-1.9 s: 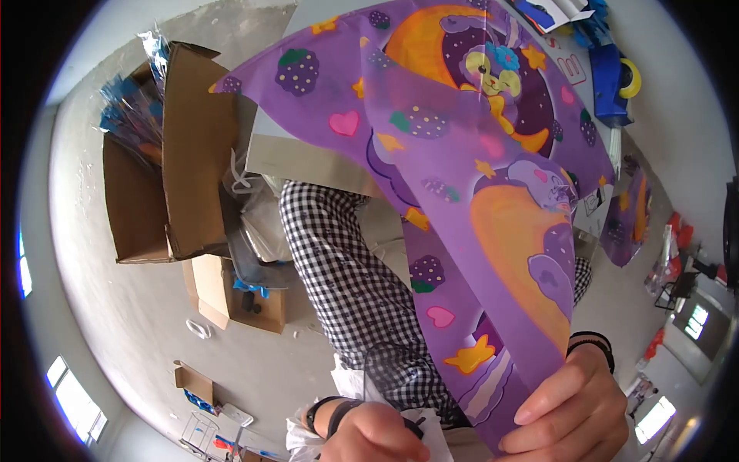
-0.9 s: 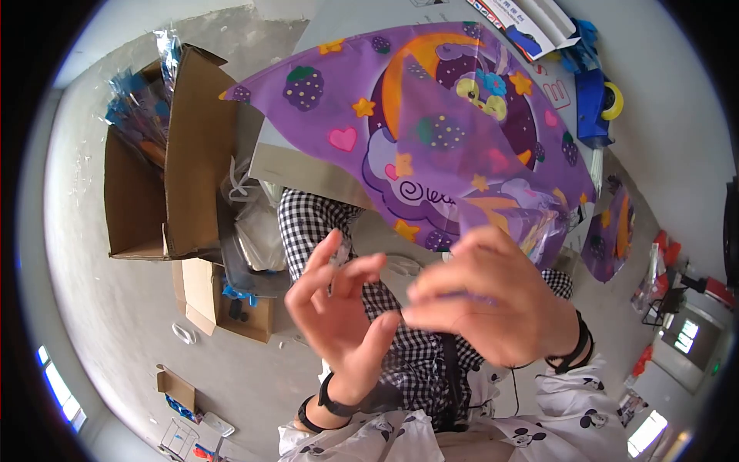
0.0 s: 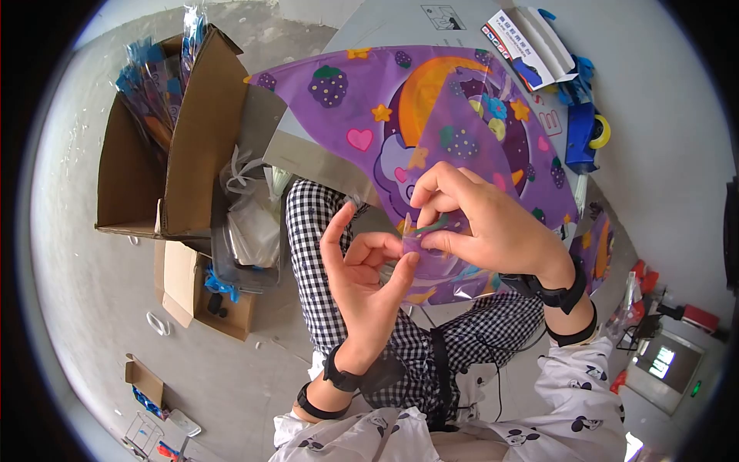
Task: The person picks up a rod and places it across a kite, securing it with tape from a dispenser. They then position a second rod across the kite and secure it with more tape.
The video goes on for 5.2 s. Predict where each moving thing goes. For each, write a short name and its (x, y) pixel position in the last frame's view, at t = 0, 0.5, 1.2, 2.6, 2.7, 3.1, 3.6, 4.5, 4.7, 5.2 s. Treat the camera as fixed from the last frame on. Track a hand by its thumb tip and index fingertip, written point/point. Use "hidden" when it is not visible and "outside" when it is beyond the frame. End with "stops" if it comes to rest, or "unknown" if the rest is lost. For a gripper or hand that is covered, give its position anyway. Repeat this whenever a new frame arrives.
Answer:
purple cartoon kite sheet: (473, 167) (473, 167) (479, 170) (487, 183) (487, 183) (486, 188) (488, 187) (479, 201) (479, 201) (482, 196)
left hand: (408, 256)/(351, 205) (398, 249)/(373, 171) (383, 243)/(321, 182) (399, 257)/(322, 212) (398, 257)/(321, 211) (405, 256)/(337, 202) (398, 251)/(346, 195) (389, 286)/(395, 271) (390, 290)/(399, 273) (371, 273)/(387, 247)
right hand: (427, 245)/(430, 204) (440, 261)/(447, 222) (432, 250)/(438, 217) (425, 248)/(435, 215) (425, 248)/(434, 215) (420, 256)/(428, 222) (419, 251)/(425, 219) (441, 281)/(402, 240) (444, 283)/(407, 255) (440, 273)/(410, 238)

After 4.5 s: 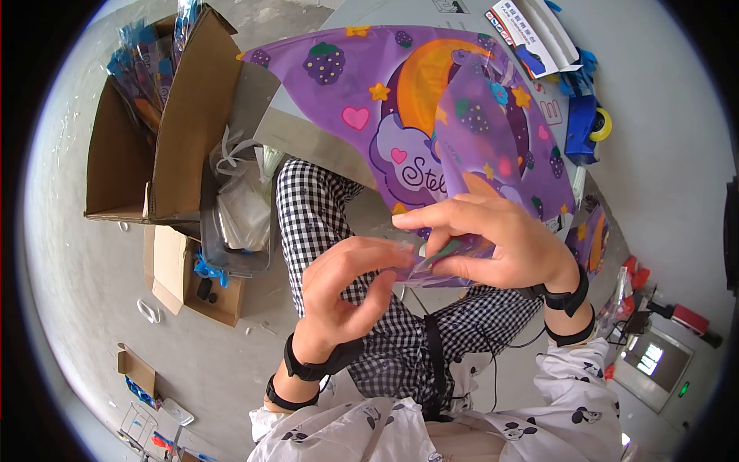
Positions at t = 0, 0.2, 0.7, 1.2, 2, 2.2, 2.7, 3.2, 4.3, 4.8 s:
purple cartoon kite sheet: (485, 182) (485, 183) (488, 178) (486, 176) (490, 230) (491, 248) (486, 269) (477, 234) (496, 238) (510, 231)
left hand: (386, 272)/(393, 255) (387, 276)/(397, 258) (366, 257)/(385, 229) (365, 227)/(378, 233) (409, 326)/(405, 313) (413, 354)/(413, 341) (417, 368)/(430, 359) (403, 337)/(406, 309) (402, 332)/(400, 297) (396, 302)/(411, 300)
right hand: (442, 267)/(403, 222) (445, 270)/(408, 238) (440, 259)/(410, 220) (429, 250)/(392, 212) (473, 348)/(477, 348) (473, 370)/(478, 382) (470, 377)/(481, 389) (451, 331)/(479, 311) (430, 310)/(439, 279) (452, 315)/(463, 278)

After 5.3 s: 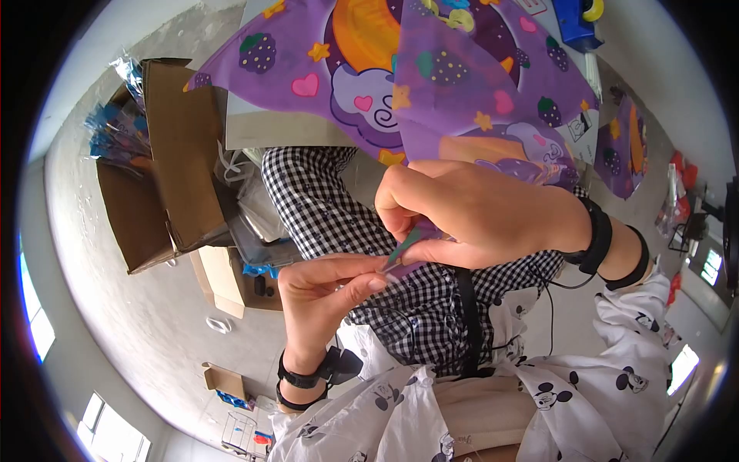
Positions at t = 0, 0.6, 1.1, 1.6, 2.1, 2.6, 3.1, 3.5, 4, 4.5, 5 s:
purple cartoon kite sheet: (479, 148) (475, 140) (406, 116) (423, 100) (438, 87) (411, 86) (435, 87) (433, 65) (415, 58) (427, 73) (443, 64)
thin white rod: hidden hidden hidden hidden hidden hidden hidden hidden hidden (597, 76) (609, 116)
thin white rod: hidden hidden hidden hidden hidden hidden hidden hidden hidden (595, 77) (609, 117)
left hand: (381, 281)/(378, 259) (367, 231)/(362, 219) (269, 123)/(279, 137) (315, 131)/(319, 126) (326, 93)/(337, 84) (305, 99)/(313, 96) (349, 104)/(348, 61) unknown
right hand: (409, 259)/(401, 219) (387, 229)/(379, 198) (527, 173)/(550, 151) (539, 183)/(529, 186) (567, 144)/(574, 144) (529, 158)/(546, 159) (576, 177)/(574, 185) (522, 213)/(518, 217) (443, 191)/(426, 197) (598, 99)/(601, 101) (615, 164)/(613, 166)

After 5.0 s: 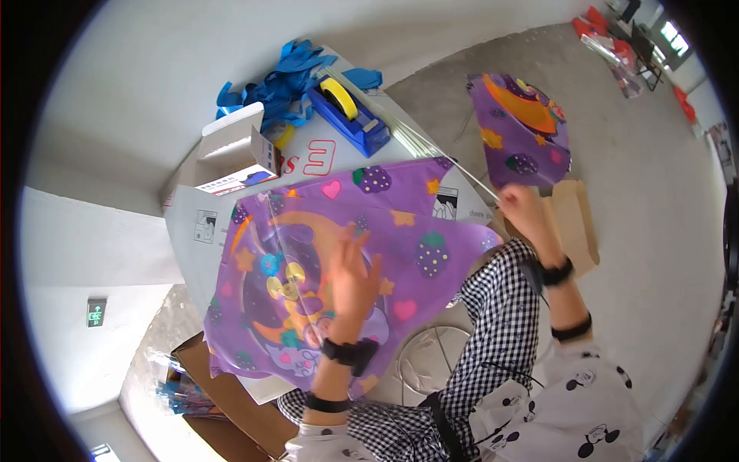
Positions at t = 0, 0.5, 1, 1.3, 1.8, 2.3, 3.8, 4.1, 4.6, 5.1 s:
thin white rod: (456, 166) (404, 212) (384, 226) (383, 225) (383, 223) (380, 222) (381, 220) (391, 206) (347, 255) (387, 405)
thin white rod: (456, 167) (399, 215) (383, 227) (383, 226) (383, 225) (380, 223) (381, 220) (381, 219) (386, 223) (386, 223)
small white cardboard box: (237, 154) (236, 155) (228, 171) (233, 164) (236, 159) (227, 175) (232, 165) (231, 168) (235, 163) (235, 163)
left hand: (376, 259)/(366, 233) (235, 164)/(237, 164) (242, 170)/(236, 168) (238, 167)/(237, 169) (230, 161)/(234, 158) (237, 175)/(228, 178) (250, 172)/(246, 165) (243, 175)/(237, 170) (264, 279)/(275, 270) (379, 434)/(382, 432)
right hand: (502, 200)/(504, 201) (493, 263)/(495, 262) (462, 260)/(464, 256) (463, 259)/(466, 255) (464, 256)/(465, 256) (461, 252)/(462, 253) (463, 248)/(462, 243) (463, 246)/(462, 241) (461, 289)/(461, 287) (476, 398)/(475, 380)

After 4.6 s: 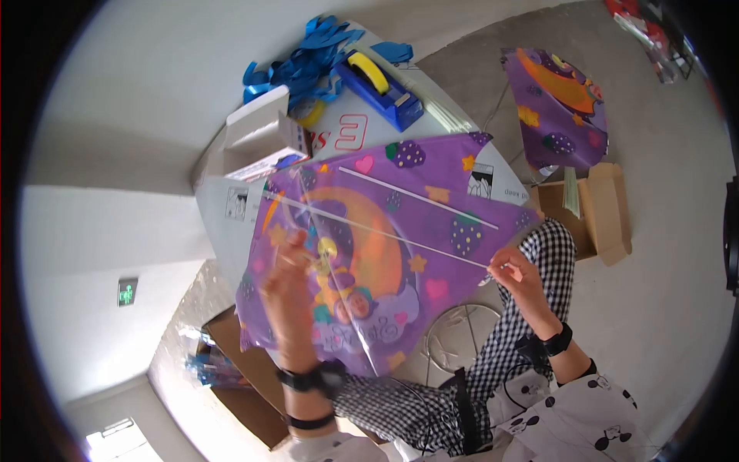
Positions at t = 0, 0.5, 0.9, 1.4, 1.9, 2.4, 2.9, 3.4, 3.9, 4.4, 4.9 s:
thin white rod: (379, 232) (410, 385) (444, 418) (424, 439) (431, 433) (419, 435) (414, 429) (447, 230) (459, 206) (501, 407) (522, 442)
thin white rod: (420, 198) (420, 198) (420, 198) (420, 198) (420, 198) (420, 198) (420, 198) (420, 198) (402, 196) (399, 375) (401, 435)
small white plastic connector: hidden (412, 414) (399, 442) (366, 452) (380, 448) (369, 449) (381, 444) (396, 405) (373, 397) (343, 421) (335, 438)
left hand: (294, 258)/(305, 248) (399, 415)/(402, 413) (388, 443)/(391, 437) (373, 447)/(373, 438) (384, 435)/(375, 432) (364, 437)/(360, 429) (376, 428)/(375, 431) (405, 402)/(400, 389) (377, 401)/(379, 387) (342, 427)/(355, 409) (336, 443)/(345, 425)
right hand: (492, 271)/(493, 270) (497, 385)/(498, 367) (492, 425)/(487, 424) (482, 426)/(473, 428) (484, 424)/(475, 428) (479, 430)/(461, 435) (461, 430)/(457, 431) (463, 257)/(465, 243) (435, 199)/(432, 191) (492, 393)/(481, 395) (504, 414)/(481, 421)

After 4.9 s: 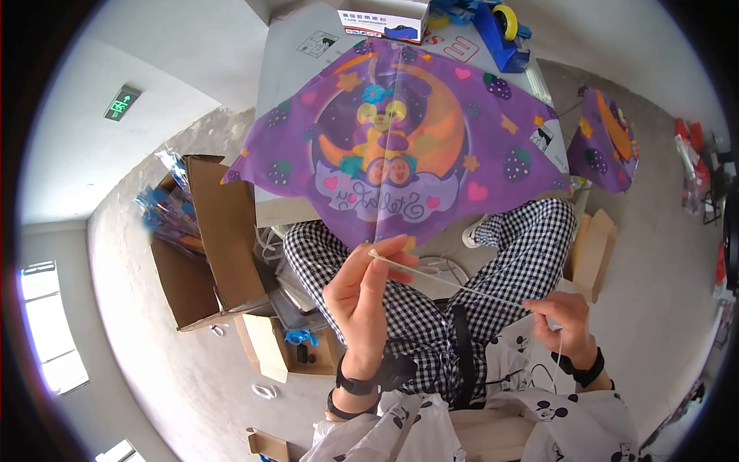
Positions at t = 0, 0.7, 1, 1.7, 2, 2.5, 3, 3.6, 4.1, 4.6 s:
thin white rod: (560, 344) (562, 342) (566, 341) (579, 332) (587, 328) (494, 215) (513, 169) (534, 140) (517, 120) (517, 137)
thin white rod: (453, 284) (457, 282) (463, 280) (476, 270) (477, 269) (435, 196) (448, 138) (439, 118) stops
small white plastic connector: (373, 253) (377, 253) (384, 255) (393, 244) hidden hidden hidden hidden hidden hidden
left hand: (376, 257)/(396, 238) (382, 257)/(403, 240) (389, 261)/(397, 236) (393, 255)/(393, 244) (409, 261)/(409, 257) (475, 232)/(479, 220) (448, 126)/(455, 130) (486, 119)/(484, 117) (497, 88)/(495, 91) (479, 108)/(475, 108)
right hand: (539, 313)/(527, 304) (543, 312)/(532, 301) (549, 310)/(539, 298) (565, 299)/(555, 285) (567, 296)/(556, 281) (500, 241)/(494, 234) (495, 130)/(482, 149) (514, 123)/(509, 133) (520, 128)/(519, 121) (519, 133)/(518, 133)

